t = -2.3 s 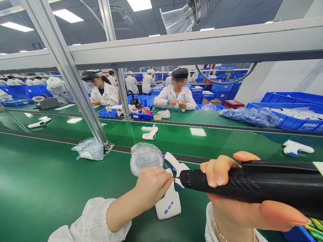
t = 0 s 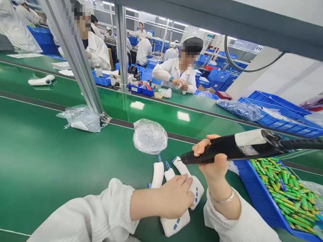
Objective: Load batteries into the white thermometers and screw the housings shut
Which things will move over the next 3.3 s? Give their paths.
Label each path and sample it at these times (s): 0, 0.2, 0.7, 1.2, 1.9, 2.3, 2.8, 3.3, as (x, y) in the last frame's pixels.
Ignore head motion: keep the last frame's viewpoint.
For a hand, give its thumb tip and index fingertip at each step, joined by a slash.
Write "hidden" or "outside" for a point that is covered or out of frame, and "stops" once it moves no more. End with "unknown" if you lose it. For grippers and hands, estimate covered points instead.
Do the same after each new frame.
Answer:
black electric screwdriver: (235, 147) (232, 157) (223, 156) (214, 153) (201, 140) (200, 144) (313, 201) outside
white thermometer: (192, 185) (191, 184) (192, 185) (192, 183) (193, 185) (194, 185) (195, 168) (195, 168)
left hand: (188, 205)/(187, 197) (189, 197)/(190, 191) (190, 198)/(191, 192) (190, 199)/(192, 193) (192, 198)/(191, 192) (188, 195)/(192, 189) (196, 175)/(188, 173) (186, 158)/(191, 167)
right hand: (221, 154)/(208, 138) (222, 164)/(208, 145) (214, 164)/(201, 146) (204, 161)/(195, 146) (186, 152)/(185, 144) (194, 151)/(189, 135) unknown

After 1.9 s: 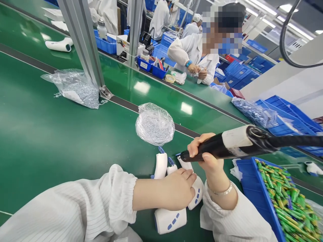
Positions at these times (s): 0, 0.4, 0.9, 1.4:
white thermometer: (194, 185) (194, 184) (200, 169) (200, 169)
left hand: (188, 195)/(188, 188) (184, 191)/(189, 185) (198, 175)/(189, 171) (196, 159)/(199, 169)
right hand: (202, 155)/(200, 143) (217, 157)/(211, 135) unknown

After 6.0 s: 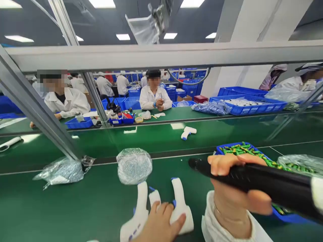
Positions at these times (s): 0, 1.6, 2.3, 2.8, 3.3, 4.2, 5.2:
black electric screwdriver: (262, 183) (185, 155) (197, 152) (279, 189) (242, 185) (209, 177) (194, 188)
white thermometer: (181, 208) (164, 209) (167, 213) (157, 147) stops
left hand: (178, 235)/(186, 217) outside/(192, 220) outside/(189, 220) (154, 154)/(152, 151) (139, 165)/(138, 166) (139, 164)/(144, 167) (152, 183)/(153, 172)
right hand: (271, 205)/(243, 166) (175, 161)/(176, 155) (186, 155)/(182, 146) (320, 196)/(274, 161) (257, 188)/(227, 161) (203, 185)/(184, 159) (197, 204)/(176, 167)

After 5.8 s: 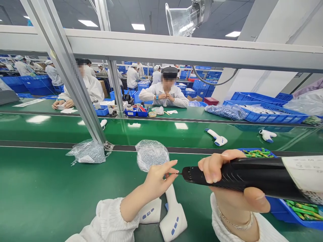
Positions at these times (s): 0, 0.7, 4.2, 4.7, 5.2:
black electric screwdriver: (255, 177) (253, 178) (196, 158) (196, 160) (200, 157)
white thermometer: (151, 210) (157, 198) (181, 178) stops
white thermometer: (173, 216) (175, 213) hidden hidden (201, 198)
left hand: (175, 173)/(179, 161) (169, 218)/(177, 192) unknown
right hand: (263, 189)/(226, 157) (251, 182)/(226, 157) (191, 160)/(182, 155) (191, 162)/(183, 156) (193, 163)/(189, 152)

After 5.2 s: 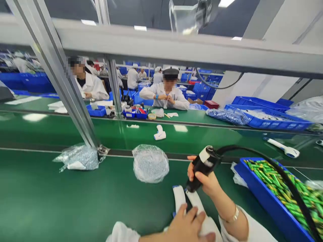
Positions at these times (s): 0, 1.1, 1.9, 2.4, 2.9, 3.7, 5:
black electric screwdriver: (203, 168) (217, 180) hidden hidden outside outside (233, 196)
white thermometer: (203, 216) (202, 227) (216, 136) (225, 137) stops
white thermometer: (160, 133) (160, 133) (160, 133) (228, 180) (215, 194) (194, 217) (194, 217)
left hand: outside/(218, 241) outside/(218, 234) (203, 149)/(204, 141) (190, 178)/(192, 170) unknown
right hand: (195, 176)/(190, 161) (203, 182)/(201, 169) unknown

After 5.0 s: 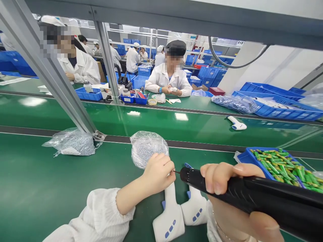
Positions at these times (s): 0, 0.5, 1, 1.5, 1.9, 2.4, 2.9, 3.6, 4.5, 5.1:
black electric screwdriver: (255, 195) (254, 196) (266, 175) (224, 146) (221, 146) (217, 146) (214, 146) (284, 198) (250, 196) (244, 194)
white thermometer: (194, 205) (194, 205) (194, 205) (197, 200) (197, 200) (196, 200) (196, 200) (198, 195) stops
left hand: (168, 168)/(170, 172) (169, 168)/(170, 173) (192, 208)/(182, 192) outside/(206, 225) outside/(208, 224) outside/(207, 226) outside/(207, 225) (158, 155)/(157, 159) (166, 159)/(171, 159) (170, 167)/(173, 151)
right hand: (278, 222)/(240, 175) (269, 219)/(235, 173) (254, 179)/(233, 153) (208, 147)/(206, 139) (207, 147)/(205, 140) (202, 150)/(203, 144) (199, 151)/(200, 144) outside/(303, 167) (228, 196)/(217, 161) (212, 189)/(204, 158)

